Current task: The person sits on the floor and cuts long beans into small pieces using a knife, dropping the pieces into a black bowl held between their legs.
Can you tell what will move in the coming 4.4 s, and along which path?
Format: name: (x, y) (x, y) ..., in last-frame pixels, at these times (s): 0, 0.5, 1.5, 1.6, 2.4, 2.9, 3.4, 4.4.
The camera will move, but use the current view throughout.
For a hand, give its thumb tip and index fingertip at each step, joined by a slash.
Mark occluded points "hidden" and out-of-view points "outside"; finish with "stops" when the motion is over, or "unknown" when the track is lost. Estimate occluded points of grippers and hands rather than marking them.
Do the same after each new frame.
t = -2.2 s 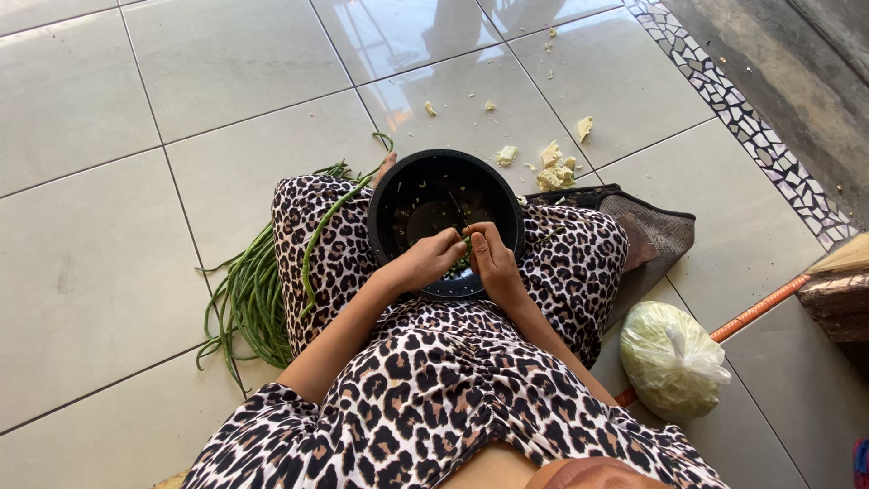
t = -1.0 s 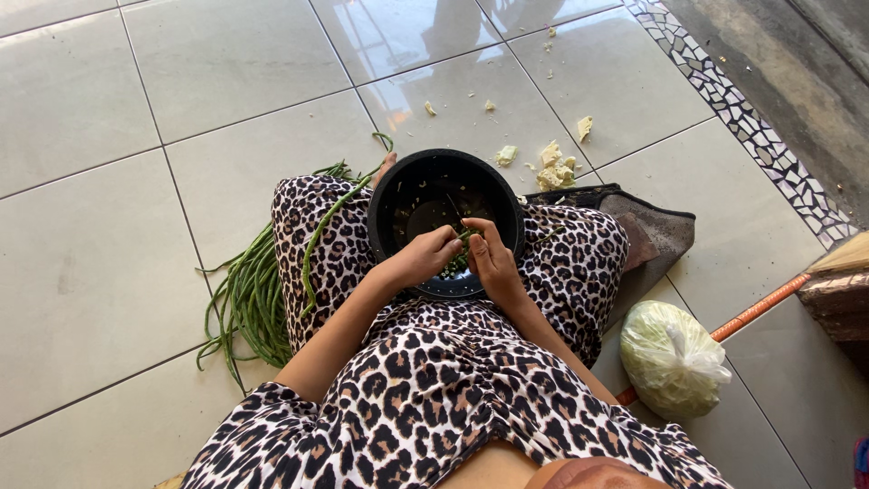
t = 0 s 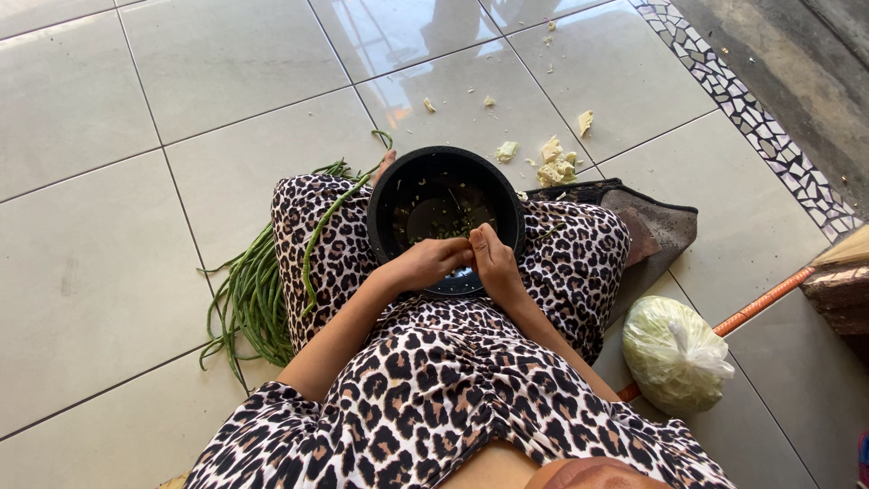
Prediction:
small knife: (464, 217) (471, 216) (464, 219) (466, 218) (468, 217) (464, 235) (467, 256) (462, 219)
long green bean: (468, 240) (464, 237) (454, 243) (454, 244) (437, 241) (410, 247) (409, 247) (452, 245)
left hand: (470, 254)/(472, 257) (463, 245)/(462, 252) (464, 243)/(472, 239) (467, 243)/(473, 247) (458, 231)/(461, 230) (429, 222)/(434, 217) (426, 222)/(430, 217) (468, 250)/(468, 250)
right hand: (476, 231)/(474, 250) (482, 228)/(469, 216) (478, 233)/(458, 215) (481, 232)/(459, 212) (479, 227)/(460, 221) (465, 257)/(469, 236) (470, 288)/(472, 282) (472, 230)/(470, 238)

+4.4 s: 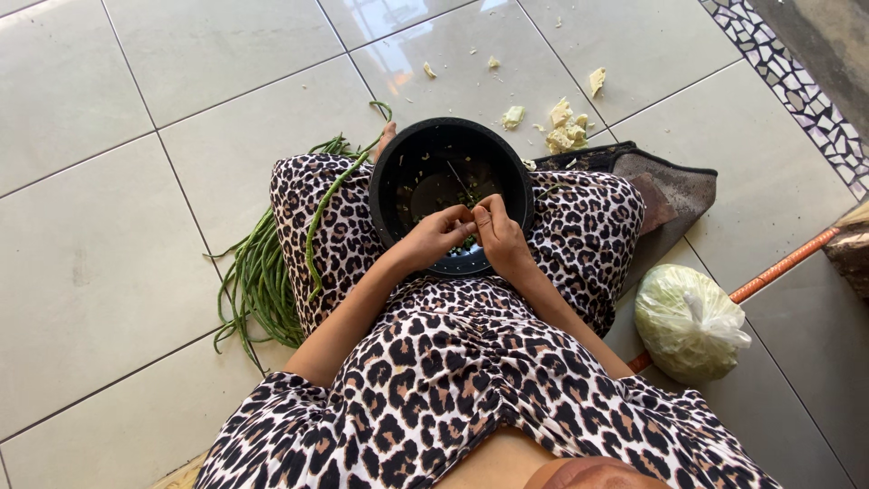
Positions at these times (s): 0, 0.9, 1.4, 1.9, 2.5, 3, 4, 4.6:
left hand: (474, 226)/(474, 226) (463, 222)/(466, 222) (461, 216)/(460, 226) (462, 220)/(459, 222) (464, 221)/(464, 222) (463, 224)/(462, 222) (468, 225)/(469, 222) (460, 220)/(452, 227)
right hand: (478, 205)/(477, 213) (473, 213)/(467, 204) (472, 218)/(467, 201) (472, 218)/(463, 201) (474, 216)/(469, 209) (474, 216)/(470, 210) (477, 212)/(473, 211) (477, 218)/(472, 203)

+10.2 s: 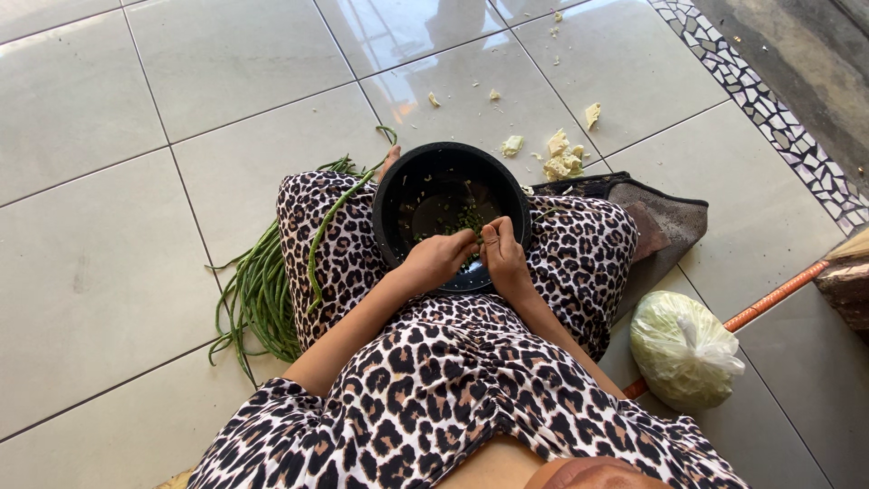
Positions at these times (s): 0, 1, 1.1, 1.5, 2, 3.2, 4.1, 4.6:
left hand: (476, 247)/(471, 244) (475, 244)/(470, 243) (473, 247)/(468, 244) (468, 244)/(461, 248) (474, 253)/(468, 256) (479, 258)/(478, 258) (471, 243)/(465, 245) (470, 248)/(466, 223)

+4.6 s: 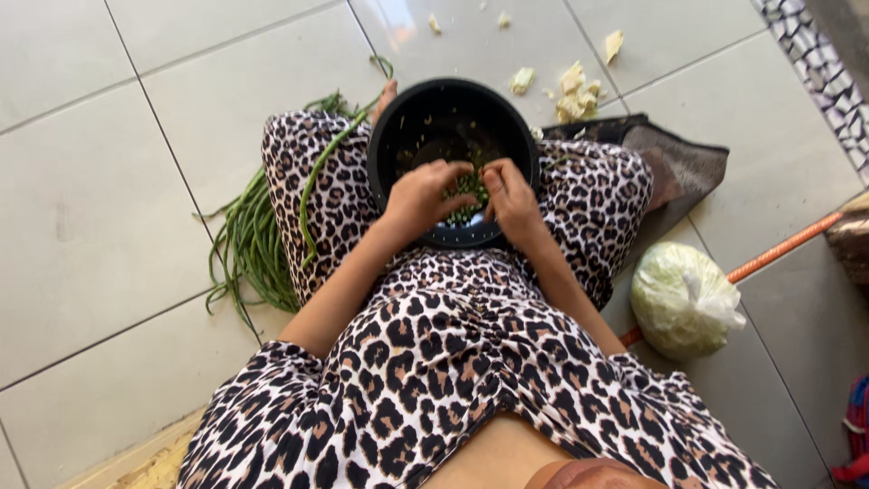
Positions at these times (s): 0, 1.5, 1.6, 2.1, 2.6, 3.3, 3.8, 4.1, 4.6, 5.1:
black bowl: (454, 162) (454, 162) (454, 162) (454, 162) (454, 162) (437, 153) (474, 144) (461, 145) (464, 148) (472, 138)
small knife: hidden (425, 122) (441, 123) (516, 144) (463, 165) (529, 149) (561, 168) (562, 182) (560, 181) (576, 170)
long green bean: (312, 177) (406, 150) (430, 142) (390, 159) (399, 164) (397, 171) (394, 150) (391, 144) (388, 136) (387, 136)
left hand: (473, 200)/(469, 171) (420, 152)/(421, 143) (440, 159)/(440, 151) (415, 134)/(420, 138) (419, 144)/(426, 148) (420, 151)/(426, 155) (411, 130)/(420, 132) (417, 115)/(427, 115) (404, 112)/(414, 112) (401, 101)/(415, 99)
right hand: (489, 173)/(484, 175) (437, 146)/(428, 123) (451, 142)/(445, 139) (508, 147)/(508, 146) (466, 177)/(468, 167) (508, 163)/(530, 133) (539, 162)/(539, 151) (537, 178)/(539, 174) (535, 178)/(538, 176) (550, 171)/(552, 170)

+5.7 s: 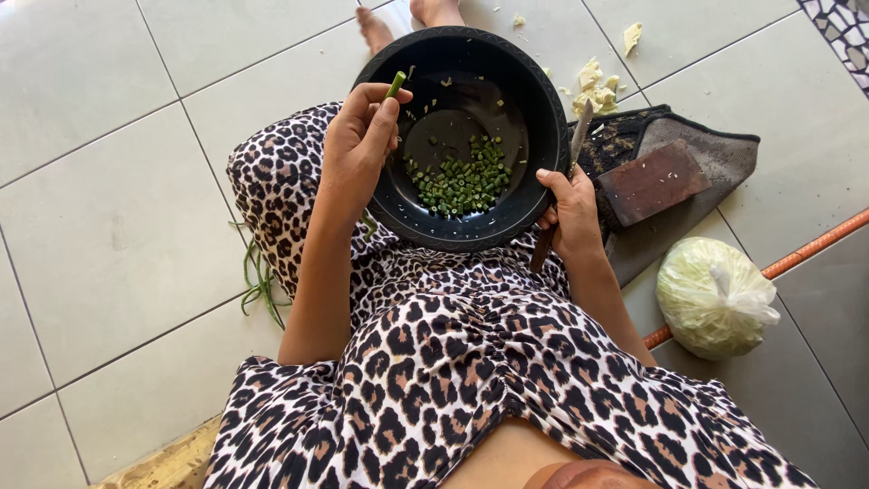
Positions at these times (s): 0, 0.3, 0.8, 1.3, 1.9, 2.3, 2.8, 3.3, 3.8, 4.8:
black bowl: (459, 137) (454, 127) (410, 156) (409, 152) (396, 153) (387, 153) (387, 153) (387, 153) (400, 155) (473, 165)
small knife: (570, 170) (573, 160) (523, 161) (524, 156) (506, 132) (463, 111) (407, 126) (410, 127) (499, 160) (572, 165)
long green bean: (376, 129) (366, 118) (311, 135) (350, 177) (354, 178) (362, 195) (366, 194) (372, 198) (359, 206) (405, 198)
left hand: (393, 101)/(407, 97) (380, 90)/(396, 86) (319, 77)/(342, 75) (368, 113)/(385, 114) (370, 115)/(387, 116) (393, 127)/(407, 135) (415, 138)/(422, 145) (422, 154)/(430, 158) (387, 128)/(400, 141) (426, 155)/(441, 156)
right hand: (543, 171)/(547, 170) (545, 163)/(551, 160) (501, 161)/(504, 155) (498, 163)/(503, 152) (490, 141)/(499, 137) (467, 120)/(455, 101) (426, 146)/(423, 117) (427, 149)/(429, 144) (485, 178)/(502, 147) (550, 176)/(574, 156)

